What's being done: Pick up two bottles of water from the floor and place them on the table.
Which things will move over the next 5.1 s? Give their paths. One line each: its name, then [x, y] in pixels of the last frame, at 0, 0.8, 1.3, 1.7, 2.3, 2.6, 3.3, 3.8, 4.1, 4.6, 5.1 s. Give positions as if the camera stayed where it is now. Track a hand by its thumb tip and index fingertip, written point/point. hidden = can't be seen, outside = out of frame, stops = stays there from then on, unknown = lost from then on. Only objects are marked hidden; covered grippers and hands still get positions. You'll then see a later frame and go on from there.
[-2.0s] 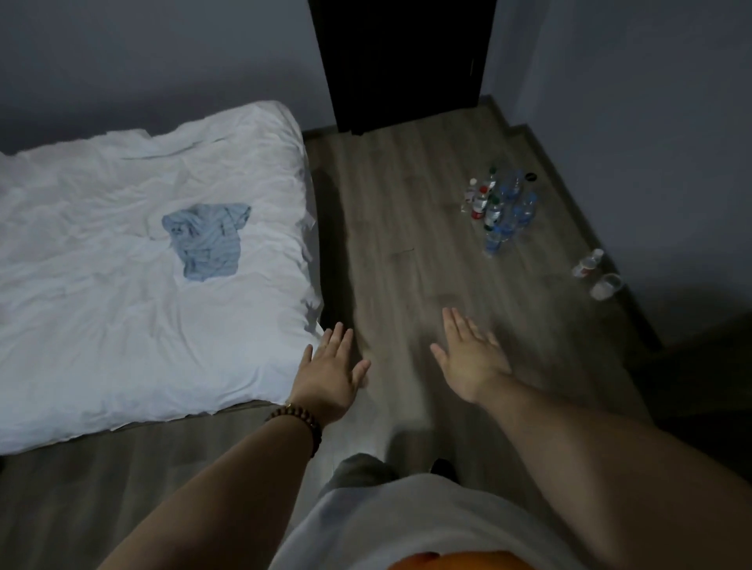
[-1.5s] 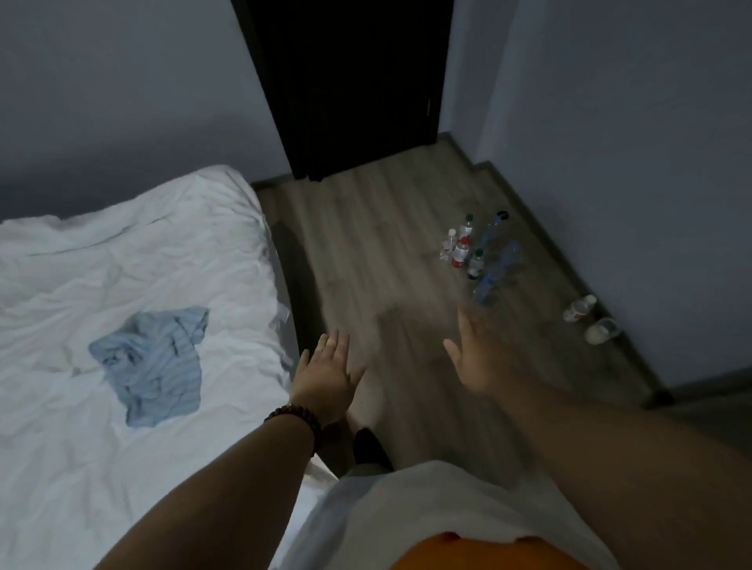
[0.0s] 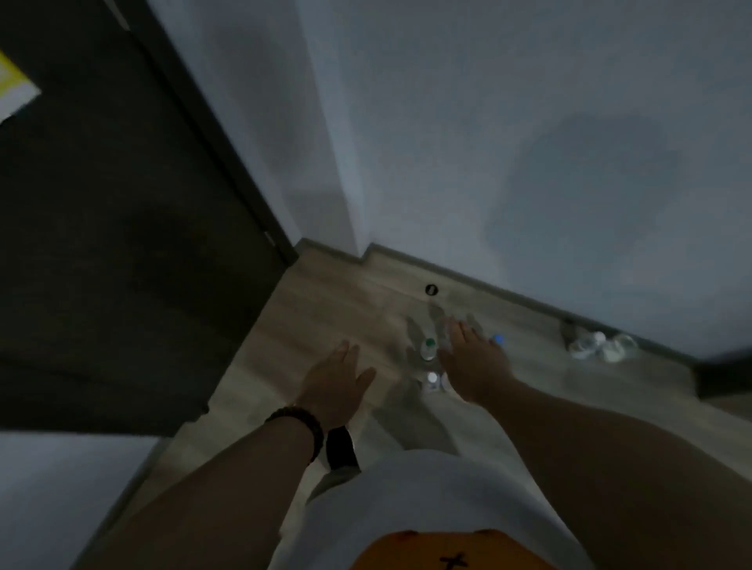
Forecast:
white-capped water bottle: [431, 381] [431, 381] [431, 381] [431, 381] [430, 382] [432, 382] [426, 381] [422, 377] [420, 396] [428, 424] [536, 503]
red-capped water bottle: [450, 381] [450, 381] [450, 381] [450, 381] [450, 381] [450, 380] [449, 382] [450, 393] [455, 412] [486, 474] outside
left hand: [370, 369]/[354, 343] [403, 376]/[395, 366] [422, 404]/[415, 389] [427, 403]/[419, 386] [435, 396]/[436, 382] [439, 392]/[437, 388] [433, 389]/[433, 385] [427, 386]/[429, 379] [425, 409]/[424, 401] [433, 454]/[449, 418] [534, 555]/[576, 521]
right hand: [441, 346]/[452, 317] [449, 395]/[473, 379] [445, 416]/[462, 402] [449, 400]/[458, 396] [452, 390]/[461, 383] [449, 389]/[460, 375] [443, 383]/[451, 376] [445, 394]/[452, 387] [449, 414]/[461, 400] [474, 472]/[500, 451] outside

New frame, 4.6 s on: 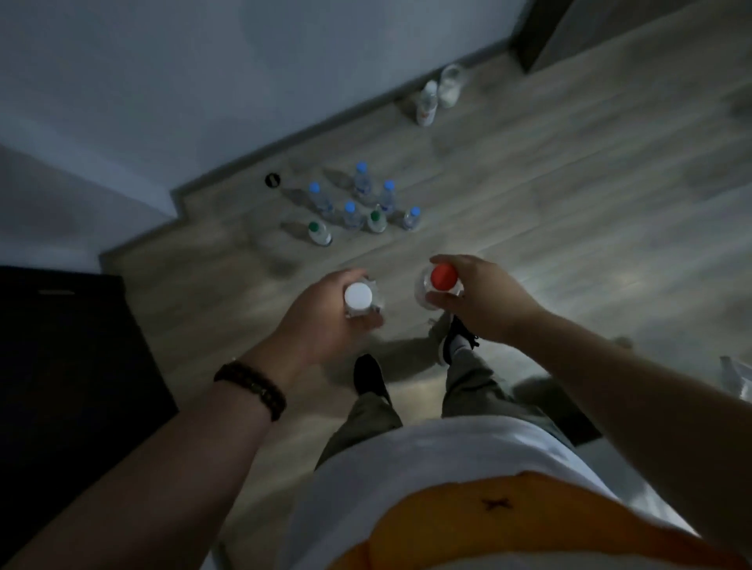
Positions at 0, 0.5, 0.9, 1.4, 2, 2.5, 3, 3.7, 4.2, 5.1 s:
white-capped water bottle: [362, 299] [520, 276] outside outside outside outside outside outside outside outside
red-capped water bottle: [438, 286] [611, 314] outside outside outside outside outside outside outside outside
left hand: [385, 320]/[371, 277] [522, 313]/[531, 252] outside outside outside outside outside outside outside outside
right hand: [428, 297]/[432, 257] [603, 311]/[618, 274] outside outside outside outside outside outside outside outside

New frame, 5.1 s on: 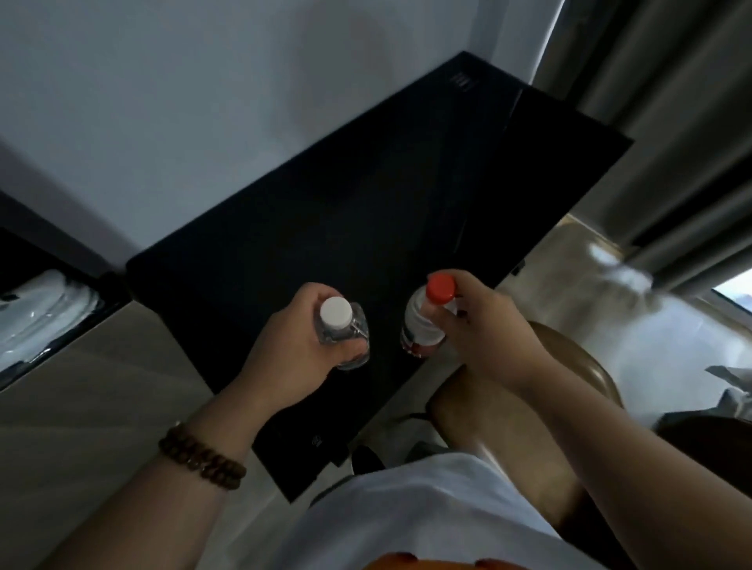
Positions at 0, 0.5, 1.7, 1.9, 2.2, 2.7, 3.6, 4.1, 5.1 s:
white-capped water bottle: [344, 333] [373, 195] [403, 105] [403, 110] [405, 108] [403, 108] [390, 122] hidden hidden
red-capped water bottle: [428, 316] [425, 182] [430, 93] [430, 95] [429, 95] [426, 95] [418, 104] hidden hidden
left hand: [367, 350]/[345, 303] [387, 223]/[362, 188] [405, 119]/[377, 108] [406, 123]/[377, 113] [408, 120]/[380, 111] [408, 125]/[377, 110] [355, 249]/[327, 242] outside unknown
right hand: [428, 305]/[429, 279] [417, 185]/[416, 167] [419, 99]/[415, 93] [418, 99]/[413, 91] [419, 99]/[414, 89] [421, 102]/[412, 90] [366, 232]/[373, 214] [184, 563]/[203, 513] unknown

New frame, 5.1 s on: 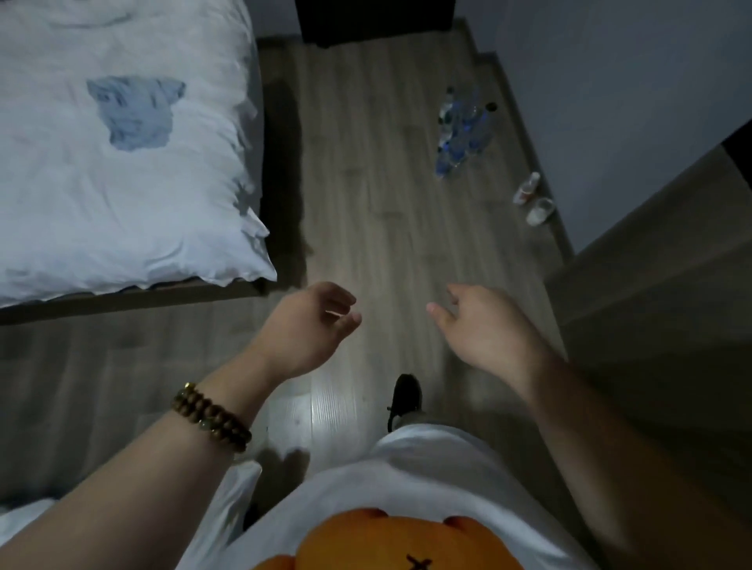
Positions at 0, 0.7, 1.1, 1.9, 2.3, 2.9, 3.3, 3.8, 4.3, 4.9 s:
left hand: [361, 313]/[356, 303] [305, 66]/[306, 61] outside outside outside outside outside [447, 61]/[451, 62] [440, 96]/[457, 98] [444, 102]/[449, 103]
right hand: [430, 302]/[450, 297] [356, 83]/[377, 95] [343, 17]/[358, 40] outside outside outside outside [451, 64]/[454, 72] [446, 107]/[464, 108] [448, 111]/[461, 116]

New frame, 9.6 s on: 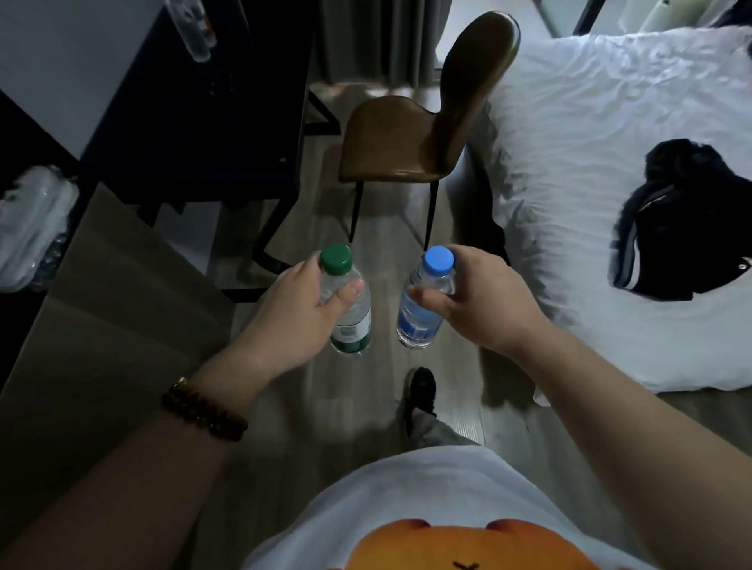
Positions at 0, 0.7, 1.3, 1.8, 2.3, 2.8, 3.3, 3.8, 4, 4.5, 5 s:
green-capped water bottle: [345, 301] [342, 150] [312, 70] [260, 37] [204, 28] [207, 5] [210, 10] [211, 18] stops
blue-capped water bottle: [425, 299] [404, 127] [360, 46] [301, 19] [229, 8] outside outside stops
left hand: [358, 280]/[345, 276] [347, 106]/[338, 117] [313, 28]/[306, 37] outside/[248, 4] outside outside outside outside outside [218, 8]/[189, 22] [230, 68]/[216, 88]
right hand: [410, 288]/[431, 277] [393, 112]/[403, 105] [351, 31]/[358, 29] [289, 5]/outside outside outside outside outside outside [238, 18]/[248, 18] [237, 52]/[243, 44]

